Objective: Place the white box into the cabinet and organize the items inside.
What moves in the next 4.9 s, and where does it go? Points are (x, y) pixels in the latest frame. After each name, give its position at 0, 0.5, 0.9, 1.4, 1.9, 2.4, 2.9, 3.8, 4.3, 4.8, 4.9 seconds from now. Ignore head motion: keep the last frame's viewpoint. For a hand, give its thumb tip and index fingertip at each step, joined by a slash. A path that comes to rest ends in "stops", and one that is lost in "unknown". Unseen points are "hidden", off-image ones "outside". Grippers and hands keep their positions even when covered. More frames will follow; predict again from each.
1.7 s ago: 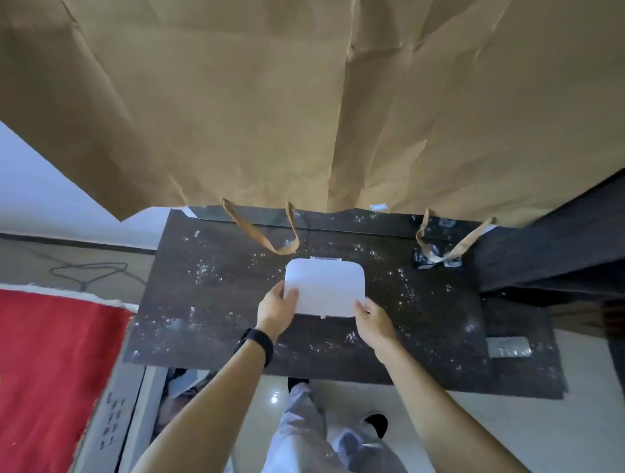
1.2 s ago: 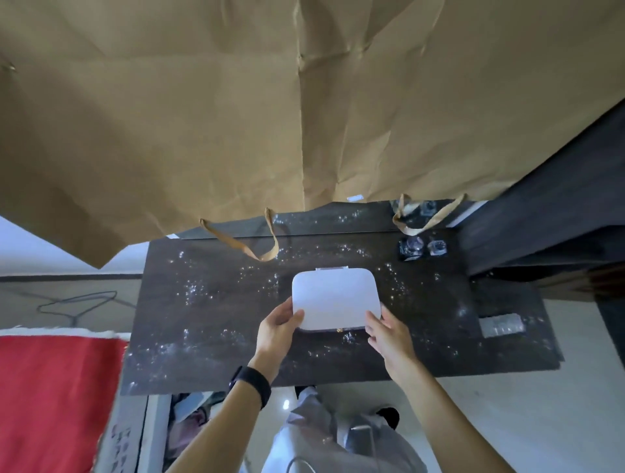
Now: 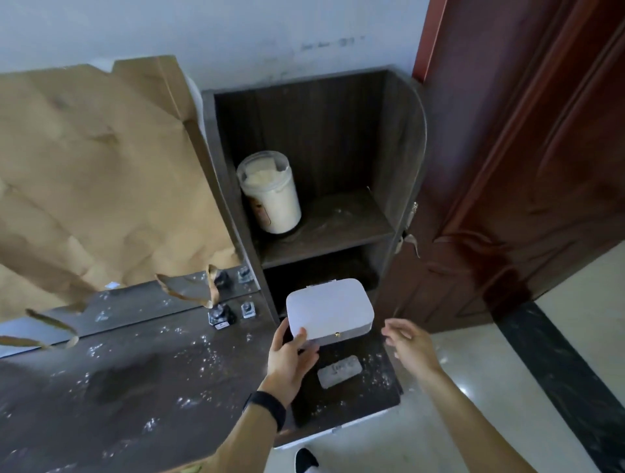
white rounded box: (330, 311) (317, 295) (315, 288) (318, 280) (315, 279) (312, 277) (307, 278) stops
small clear plastic case: (339, 372) (339, 372) (339, 372) (339, 372) (339, 372) (339, 372) (339, 372) (333, 370) (332, 315) (296, 290) (293, 292)
left hand: (306, 334)/(293, 320) (295, 318)/(289, 321) (312, 307)/(316, 315) (341, 319)/(333, 286) (341, 323)/(331, 283) (339, 322)/(332, 274) (325, 381)/(309, 342) (309, 417)/(285, 386) (277, 338)/(248, 302) (280, 318)/(258, 268) (280, 319)/(258, 270)
right hand: (384, 329)/(382, 325) (372, 275)/(389, 267) (384, 274)/(389, 282) (384, 287)/(400, 252) (385, 264)/(391, 271) (385, 265)/(390, 268) (387, 347)/(381, 327) (342, 383)/(344, 364) (341, 336)/(344, 308) (306, 294)/(301, 273) (305, 296)/(298, 277)

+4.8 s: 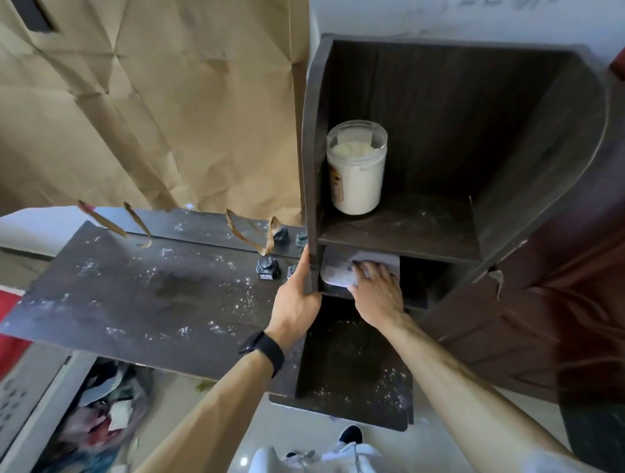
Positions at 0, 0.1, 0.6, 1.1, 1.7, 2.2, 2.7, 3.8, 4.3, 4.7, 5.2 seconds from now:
larger dark ink bottle: (268, 268) (268, 268) (268, 268) (268, 268) (268, 268) (265, 266) (250, 287) (414, 315) (422, 305) (422, 291) (419, 275)
small clear glass bottle: (292, 271) (292, 271) (292, 271) (292, 271) (292, 271) (290, 271) (286, 291) (458, 410) (464, 403) (482, 400) (488, 396)
left hand: (315, 298)/(313, 240) (315, 298)/(313, 242) (318, 295)/(314, 242) (308, 294)/(304, 246) (252, 304)/(242, 282) (268, 275)/(263, 254) (257, 293)/(250, 277) (426, 329)/(409, 298) (429, 313)/(409, 284) (426, 301)/(410, 279) (415, 288)/(410, 264)
right hand: (352, 284)/(355, 261) (350, 285)/(350, 264) (349, 284)/(349, 265) (347, 292)/(347, 270) (281, 322)/(286, 304) (285, 283)/(296, 262) (278, 295)/(289, 289) (451, 419)/(460, 405) (463, 412)/(468, 395) (484, 410)/(487, 391) (491, 406)/(493, 387)

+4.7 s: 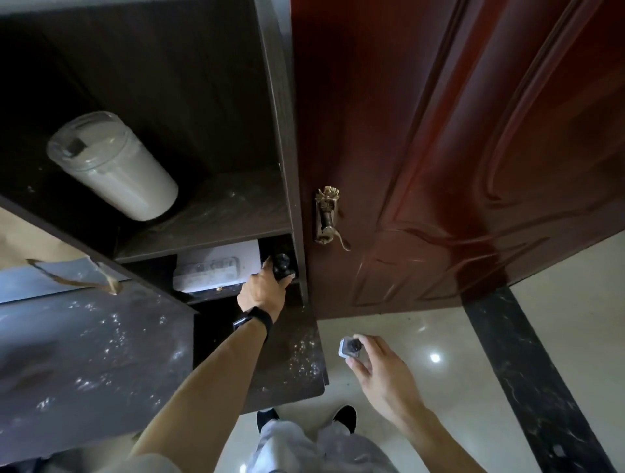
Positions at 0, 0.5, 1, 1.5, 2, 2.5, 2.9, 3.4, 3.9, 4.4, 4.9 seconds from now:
larger dark ink bottle: (283, 266) (279, 250) stops
small clear glass bottle: (350, 347) (353, 341) (279, 276) (278, 273) (280, 270) (274, 264) (278, 262) stops
left hand: (288, 274)/(272, 258) (280, 264)/(271, 242) (227, 305)/(220, 266) (221, 310)/(217, 267) (219, 314)/(218, 267) (219, 315)/(217, 267) (220, 313)/(217, 267) (219, 312)/(216, 266) (222, 302)/(215, 266) (226, 321)/(223, 282) (403, 445)/(419, 412)
right hand: (349, 357)/(352, 338) (353, 351)/(355, 332) (280, 282)/(285, 265) (276, 295)/(281, 267) (262, 301)/(272, 267) (265, 300)/(267, 266) (269, 301)/(270, 264) (271, 300)/(270, 264) (268, 300)/(271, 266) (283, 345)/(282, 318) outside

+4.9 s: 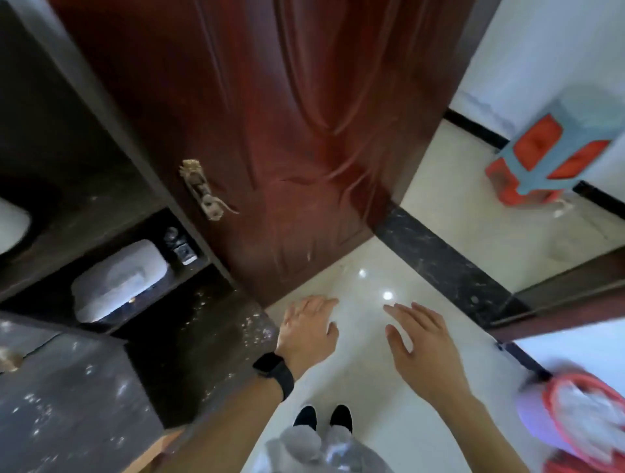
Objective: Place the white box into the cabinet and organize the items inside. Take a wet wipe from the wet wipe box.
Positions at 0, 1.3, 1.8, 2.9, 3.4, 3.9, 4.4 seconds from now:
left hand: (332, 320)/(336, 294) outside outside outside outside outside outside
right hand: (391, 334)/(388, 311) outside outside outside outside outside outside

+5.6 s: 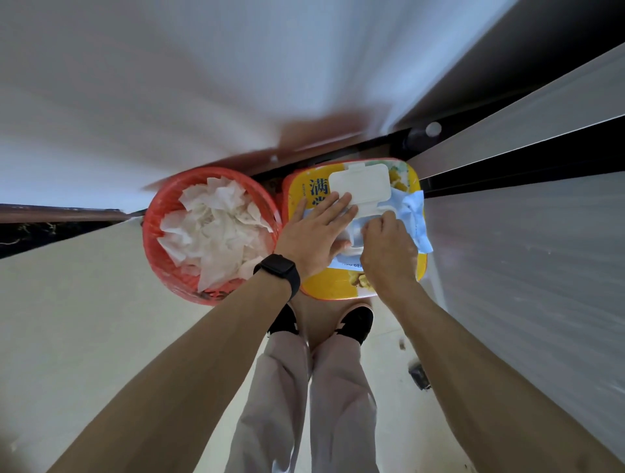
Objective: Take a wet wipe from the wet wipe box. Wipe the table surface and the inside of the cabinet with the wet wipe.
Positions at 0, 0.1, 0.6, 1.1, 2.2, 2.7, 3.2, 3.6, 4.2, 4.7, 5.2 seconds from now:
blue wet wipe pack with flip lid: (362, 228) (362, 228) (363, 234) (362, 233) (374, 232) (370, 232) (372, 239) (372, 239) (372, 239) (372, 239) hidden
white wet wipe: hidden hidden hidden hidden (423, 282) (393, 333) (440, 372) hidden hidden hidden hidden
left hand: (348, 239)/(354, 202) (351, 240)/(353, 201) (352, 244)/(356, 203) (352, 246)/(355, 204) (355, 237)/(349, 204) (355, 282)/(366, 249) (393, 288)/(390, 279) unknown
right hand: (379, 247)/(376, 242) (377, 245)/(377, 239) (366, 239)/(373, 235) (378, 239)/(377, 243) (491, 294)/(489, 292) (410, 291)/(397, 299) (475, 324)/(466, 331) unknown

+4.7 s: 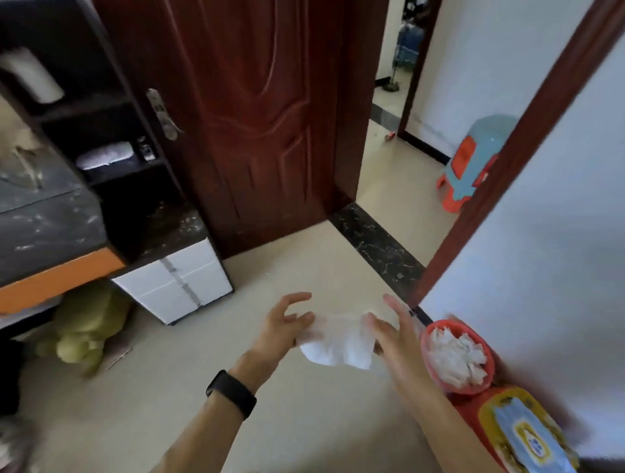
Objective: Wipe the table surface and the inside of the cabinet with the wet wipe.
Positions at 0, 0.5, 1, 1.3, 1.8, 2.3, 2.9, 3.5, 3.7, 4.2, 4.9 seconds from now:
white wet wipe: (338, 340) (61, 317) outside outside outside outside outside outside outside outside outside
left hand: (316, 317)/(313, 300) (23, 326)/(28, 319) outside outside outside outside outside outside outside outside outside
right hand: (366, 319)/(378, 297) (85, 307)/(80, 294) outside outside outside outside outside outside outside outside outside

